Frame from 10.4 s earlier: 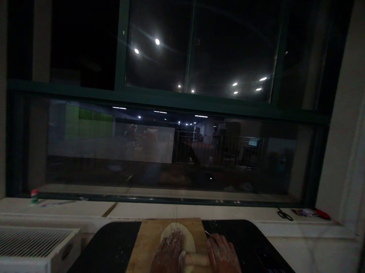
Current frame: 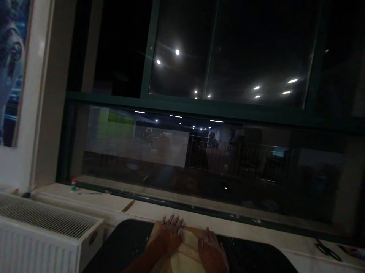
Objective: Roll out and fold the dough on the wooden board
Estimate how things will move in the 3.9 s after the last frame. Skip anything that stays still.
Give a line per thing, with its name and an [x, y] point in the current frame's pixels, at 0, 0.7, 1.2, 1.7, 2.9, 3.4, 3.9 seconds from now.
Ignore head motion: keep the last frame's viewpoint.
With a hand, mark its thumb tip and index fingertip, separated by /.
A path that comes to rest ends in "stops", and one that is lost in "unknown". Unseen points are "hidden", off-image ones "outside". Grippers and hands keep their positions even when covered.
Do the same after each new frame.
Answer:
wooden rolling pin: [190, 240] [184, 270] [192, 233] [191, 247] [191, 244] [187, 234] [193, 251]
flat oval of dough: [187, 255] [186, 257] [188, 246] [189, 260] [189, 259] [187, 250] [190, 259]
left hand: [180, 231]/[184, 222] outside/[178, 253] [180, 222]/[185, 216] [180, 230]/[182, 223] [179, 229]/[182, 225] [176, 216]/[180, 213] [175, 251]/[181, 241]
right hand: [204, 244]/[199, 235] [196, 272]/[194, 258] [203, 221]/[201, 226] [204, 240]/[202, 232] [203, 229]/[202, 230] [198, 217]/[198, 221] [208, 258]/[202, 244]

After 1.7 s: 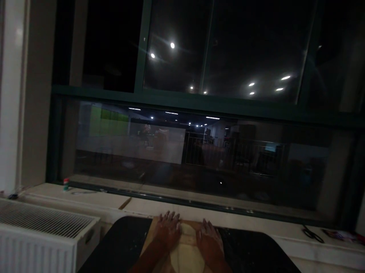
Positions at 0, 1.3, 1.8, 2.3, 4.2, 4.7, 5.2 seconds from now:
wooden rolling pin: [188, 239] [188, 236] [184, 227] [190, 242] [190, 256] outside [190, 249]
flat oval of dough: [187, 251] [186, 250] [185, 242] [187, 250] stops
left hand: [177, 224]/[180, 216] [176, 223]/[179, 219] [173, 210]/[177, 207] [173, 243]/[178, 234] [173, 245]/[180, 233] [174, 268]/[180, 251] [172, 238]/[178, 231]
right hand: [201, 232]/[199, 224] [200, 221]/[198, 222] [195, 210]/[195, 214] [205, 248]/[199, 236] [205, 239]/[201, 232] [206, 264]/[202, 252] [202, 231]/[198, 225]

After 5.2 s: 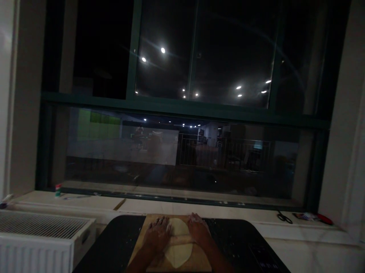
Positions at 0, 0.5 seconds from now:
wooden rolling pin: [181, 240] [182, 258]
left hand: [165, 231]/[170, 225] [169, 257]/[171, 240]
right hand: [192, 223]/[188, 219] [195, 251]/[191, 241]

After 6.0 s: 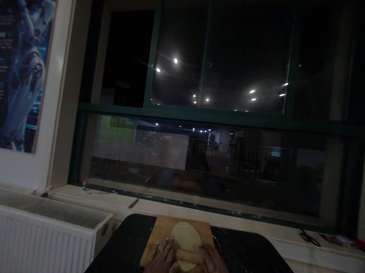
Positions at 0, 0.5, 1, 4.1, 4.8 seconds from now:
wooden rolling pin: [188, 256] [187, 232] [187, 224] [189, 227] [189, 236]
flat oval of dough: [186, 243] [186, 236] [184, 234] [184, 234] [186, 249]
left hand: [171, 261]/[178, 245] [174, 220]/[179, 217] [178, 211]/[176, 213] [181, 212]/[182, 211] [174, 232]/[180, 226]

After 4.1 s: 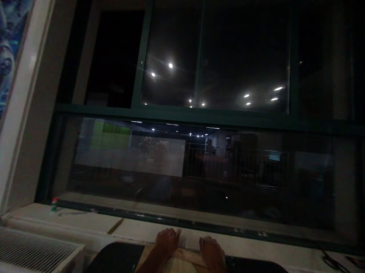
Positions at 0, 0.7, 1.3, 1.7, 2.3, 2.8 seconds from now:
wooden rolling pin: [185, 256] [185, 271] outside outside [186, 271] outside
flat oval of dough: [180, 266] outside outside outside outside outside
left hand: [176, 234]/[177, 233] [165, 268]/[173, 256] outside [175, 252]/[176, 252] [174, 251]/[177, 240] outside

